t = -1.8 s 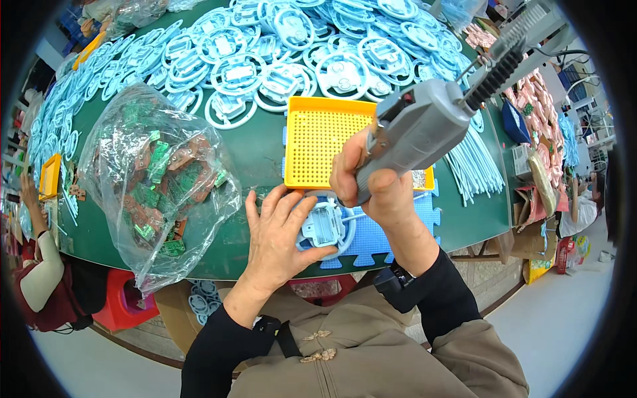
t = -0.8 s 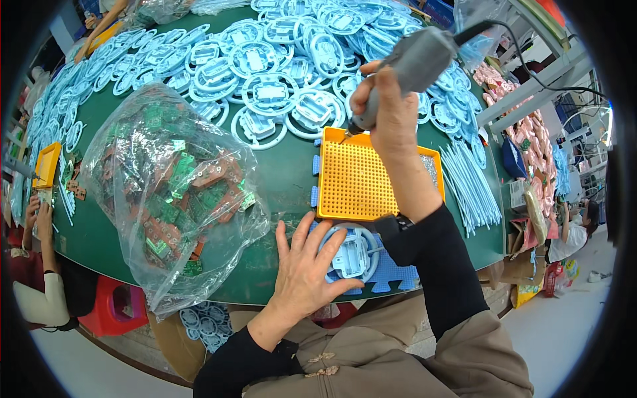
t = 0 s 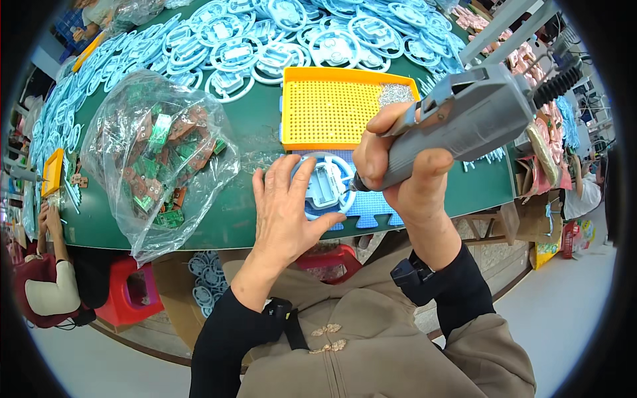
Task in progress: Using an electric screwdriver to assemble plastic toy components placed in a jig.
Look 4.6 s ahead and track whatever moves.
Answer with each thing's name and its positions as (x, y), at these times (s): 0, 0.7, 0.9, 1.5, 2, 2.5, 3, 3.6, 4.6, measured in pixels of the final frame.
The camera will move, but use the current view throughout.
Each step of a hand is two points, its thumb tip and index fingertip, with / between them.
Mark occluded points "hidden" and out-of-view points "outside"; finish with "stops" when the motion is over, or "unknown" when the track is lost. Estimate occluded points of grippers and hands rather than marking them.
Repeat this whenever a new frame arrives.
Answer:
gray electric screwdriver: (453, 127) (433, 143) (427, 149) (414, 22) (330, 6) outside (457, 94) (462, 113) (437, 106)
light blue toy wheel with rod: (325, 185) (329, 180) (343, 183) (326, 185) (332, 189) (329, 185) (329, 185) (334, 182) (338, 180)
left hand: (336, 218)/(315, 161) (332, 207)/(310, 164) (345, 207)/(324, 161) (334, 214)/(311, 157) (335, 223)/(314, 170) (308, 169)/(287, 139) (329, 190)/(326, 186) (350, 217)/(344, 171) (355, 208)/(354, 179)
right hand: (451, 165)/(365, 119) (367, 172)/(367, 164) (409, 177)/(380, 151) (367, 48)/(348, 27) (289, 11)/(295, 17) outside (450, 120)/(363, 91) (456, 145)/(376, 100) (399, 133)/(377, 122)

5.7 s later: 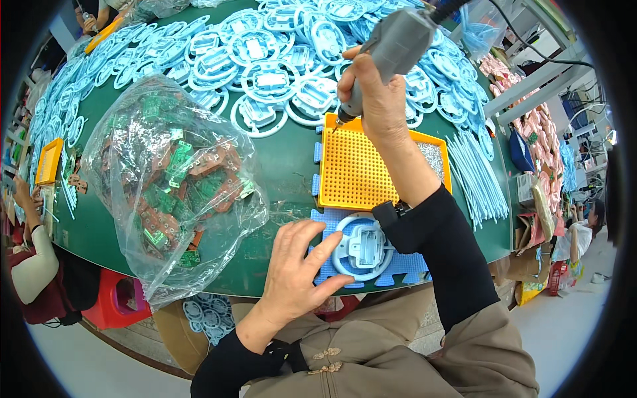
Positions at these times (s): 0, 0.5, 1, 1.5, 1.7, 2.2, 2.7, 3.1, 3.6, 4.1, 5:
gray electric screwdriver: (386, 56) (487, 148) (483, 211) (433, 197) (431, 193) (393, 182) (381, 200) (371, 188) (466, 144) (490, 151) (411, 81)
light blue toy wheel with rod: (363, 247) (363, 247) (363, 247) (360, 250) (360, 250) (357, 252) (363, 259) (358, 249) (357, 239) (361, 247) (383, 289)
left hand: (347, 280)/(339, 235) (341, 218)/(338, 213) (341, 252)/(340, 245) (353, 264)/(343, 229) (352, 265)/(343, 229) (355, 261)/(344, 231) (358, 263)/(341, 225) (353, 260)/(340, 223) (357, 253)/(337, 207) (359, 266)/(339, 221) (376, 288)/(381, 272)
right hand: (358, 53)/(348, 54) (521, 181)/(426, 117) (449, 275)/(390, 218) (406, 257)/(353, 191) (401, 252)/(351, 189) (329, 239)/(331, 208) (340, 227)/(345, 216) (331, 225)/(337, 208) (439, 182)/(432, 133) (463, 191)/(448, 138) (396, 277)/(390, 265)

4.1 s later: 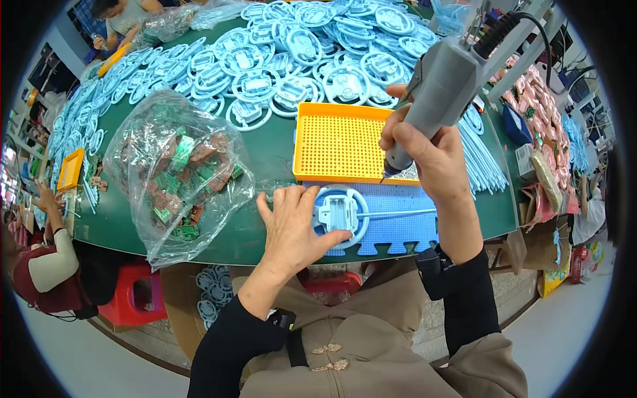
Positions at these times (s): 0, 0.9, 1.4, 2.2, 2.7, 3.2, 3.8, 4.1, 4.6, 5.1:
gray electric screwdriver: (435, 99) (345, 58) (345, 58) (426, 77) (428, 60) (502, 108) (457, 113) (490, 121) (534, 155) (525, 154)
light blue toy wheel with rod: (339, 216) (354, 246) (350, 245) (331, 214) (328, 214) (334, 214) stops
yellow perforated screw tray: (358, 143) (358, 143) (358, 143) (358, 143) (358, 143) (358, 143) (350, 155) (363, 151) (357, 143) (353, 129)
left hand: (342, 237)/(318, 193) (347, 246)/(351, 231) (346, 254)/(349, 235) (327, 248)/(323, 198) (327, 251)/(316, 201) (352, 161)/(356, 141) (297, 144)/(289, 117) (309, 157)/(306, 150) (299, 138)/(301, 134) (276, 130)/(282, 125)
right hand: (395, 129)/(387, 95) (369, 237)/(363, 227) (371, 238)/(364, 226) (382, 106)/(394, 68) (379, 62)/(384, 47) (470, 99)/(465, 89) (449, 121)/(450, 97) (456, 141)/(454, 116) (505, 159)/(507, 137) (498, 159)/(501, 134)

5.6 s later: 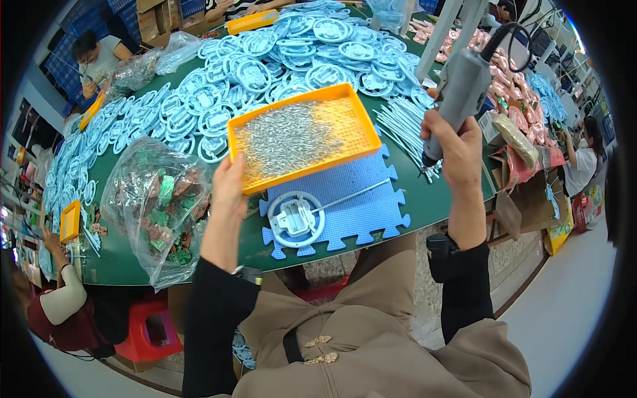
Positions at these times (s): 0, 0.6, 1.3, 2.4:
gray electric screwdriver: (456, 101) (454, 105) (412, 110) (273, 115)
yellow perforated screw tray: (303, 137) (310, 132) (298, 136) (328, 136)
left hand: (240, 153)/(246, 149) (252, 144)/(258, 141) (239, 149)/(244, 142) (277, 133)/(278, 130)
right hand: (425, 116)/(428, 95) (428, 117)/(430, 98) (371, 143)/(369, 116) (334, 146)/(319, 125)

